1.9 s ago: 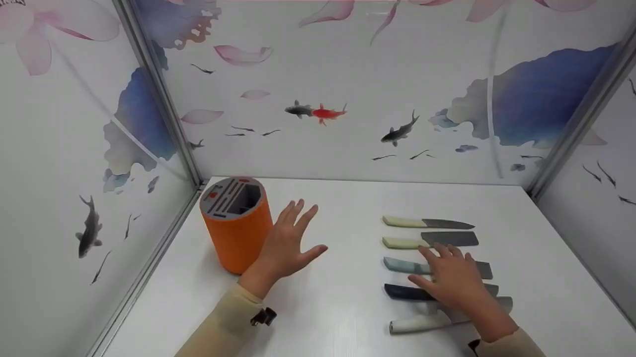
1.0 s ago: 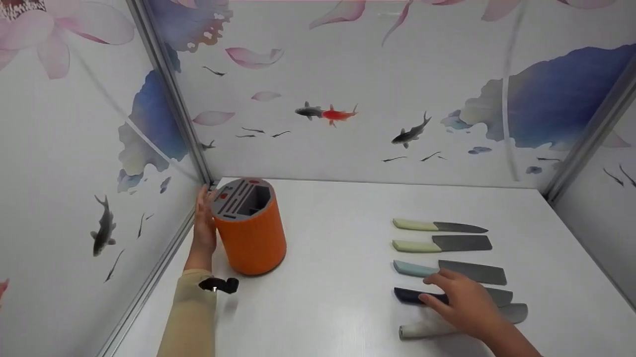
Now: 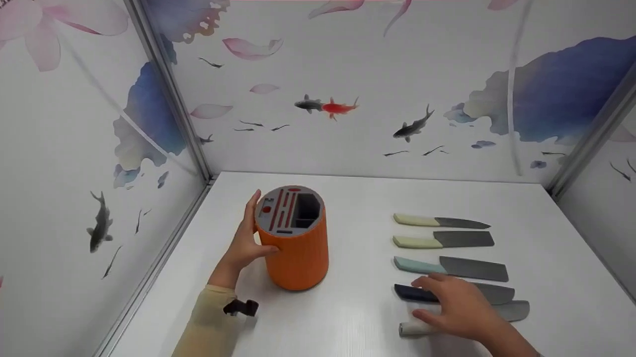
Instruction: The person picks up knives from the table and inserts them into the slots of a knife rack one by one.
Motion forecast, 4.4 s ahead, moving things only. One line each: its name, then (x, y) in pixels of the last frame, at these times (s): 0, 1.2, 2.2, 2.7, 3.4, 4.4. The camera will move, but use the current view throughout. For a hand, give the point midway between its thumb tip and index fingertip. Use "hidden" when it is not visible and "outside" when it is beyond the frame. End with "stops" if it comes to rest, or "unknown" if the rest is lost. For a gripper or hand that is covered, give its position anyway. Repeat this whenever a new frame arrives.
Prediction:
orange cylindrical knife rack: (293, 240) (307, 243) stops
white-handled knife: (460, 321) (468, 319) (427, 314) (460, 285) (458, 266) (462, 205)
left hand: (279, 217) (296, 220) stops
right hand: (412, 296) (426, 327) (424, 312) (457, 270) (487, 240) (509, 183)

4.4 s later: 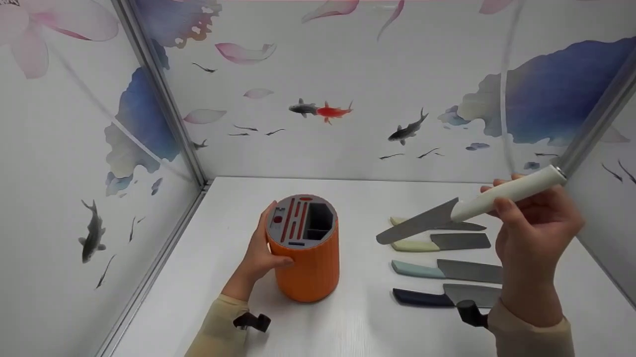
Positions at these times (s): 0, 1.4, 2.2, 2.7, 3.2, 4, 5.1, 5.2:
white-handled knife: (457, 211) (355, 185) (311, 209) (305, 217) stops
right hand: (503, 188) (388, 164) (319, 185) (311, 187) (319, 198) (351, 227) (379, 261) (383, 270)

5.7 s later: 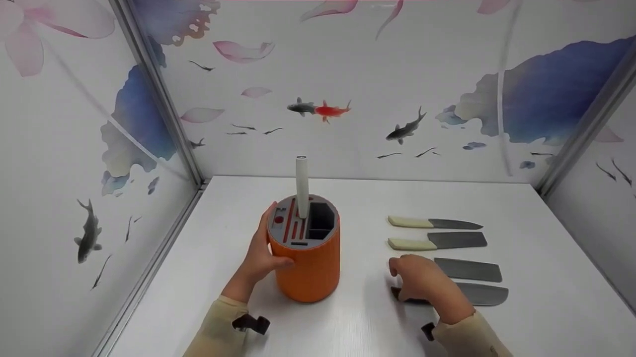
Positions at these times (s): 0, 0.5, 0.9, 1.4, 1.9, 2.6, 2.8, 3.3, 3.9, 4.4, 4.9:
navy-handled knife: (453, 295) (452, 293) (451, 294) (419, 290) (402, 270) (418, 241) (423, 220) (399, 205) (365, 204) (344, 208) (317, 210)
right hand: (403, 287) (411, 291) (408, 292) (389, 286) (406, 254) (455, 211) (470, 195) (465, 183) (430, 184) (401, 185) (353, 182)

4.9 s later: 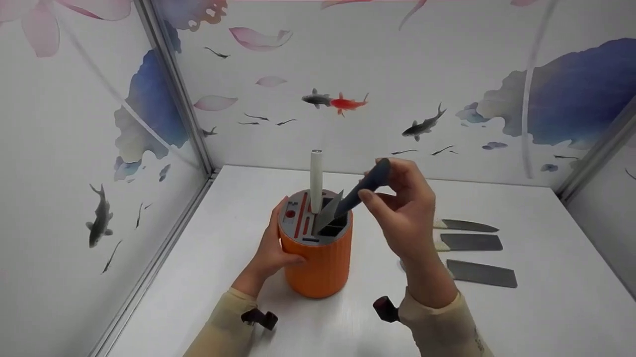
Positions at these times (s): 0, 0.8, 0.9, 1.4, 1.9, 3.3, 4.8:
navy-handled knife: (339, 209) (317, 212) (319, 213) (317, 216) (320, 218) (319, 227) (317, 227)
right hand: (373, 179) (323, 172) (323, 174) (321, 179) (327, 180) (324, 185) (387, 240)

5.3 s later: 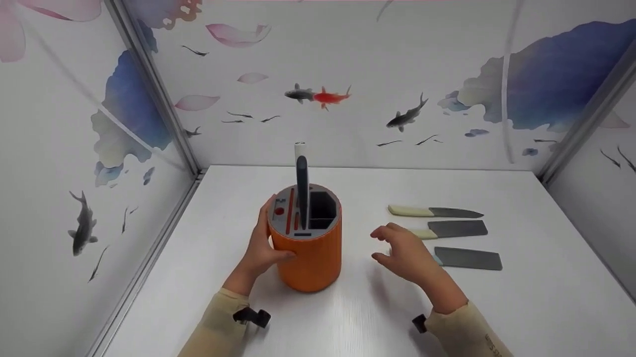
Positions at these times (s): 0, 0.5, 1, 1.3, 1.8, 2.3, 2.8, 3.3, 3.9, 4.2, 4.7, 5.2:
light-blue-handled cleaver: (443, 257) (443, 257) (446, 257) (445, 258) (403, 259) (394, 253) (394, 255) (394, 265) (381, 283) (369, 294) (363, 297) (358, 298)
right hand: (377, 248) (403, 255) (407, 255) (405, 255) (384, 254) (394, 234) (401, 231) (401, 238) (384, 256) (373, 267) (365, 273) (364, 274)

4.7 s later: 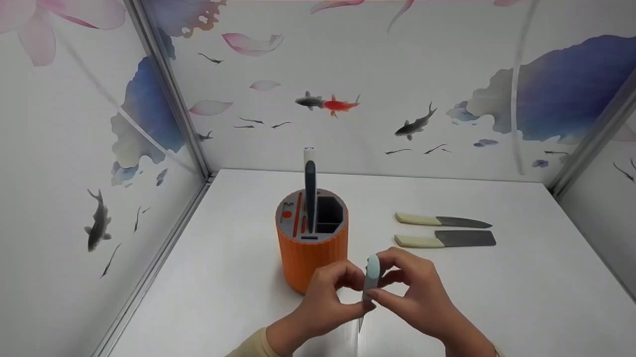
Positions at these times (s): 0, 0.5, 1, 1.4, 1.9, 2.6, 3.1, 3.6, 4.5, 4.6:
light-blue-handled cleaver: (367, 297) (363, 299) (361, 299) (360, 300) (345, 290) (316, 278) (270, 228) (268, 185) (297, 195) (297, 197)
left hand: (376, 291) (374, 291) (373, 290) (371, 289) (358, 277) (327, 262) (267, 214) (262, 171) (298, 174) (299, 175)
right hand: (370, 277) (369, 279) (367, 280) (364, 280) (371, 223) (336, 238) stops

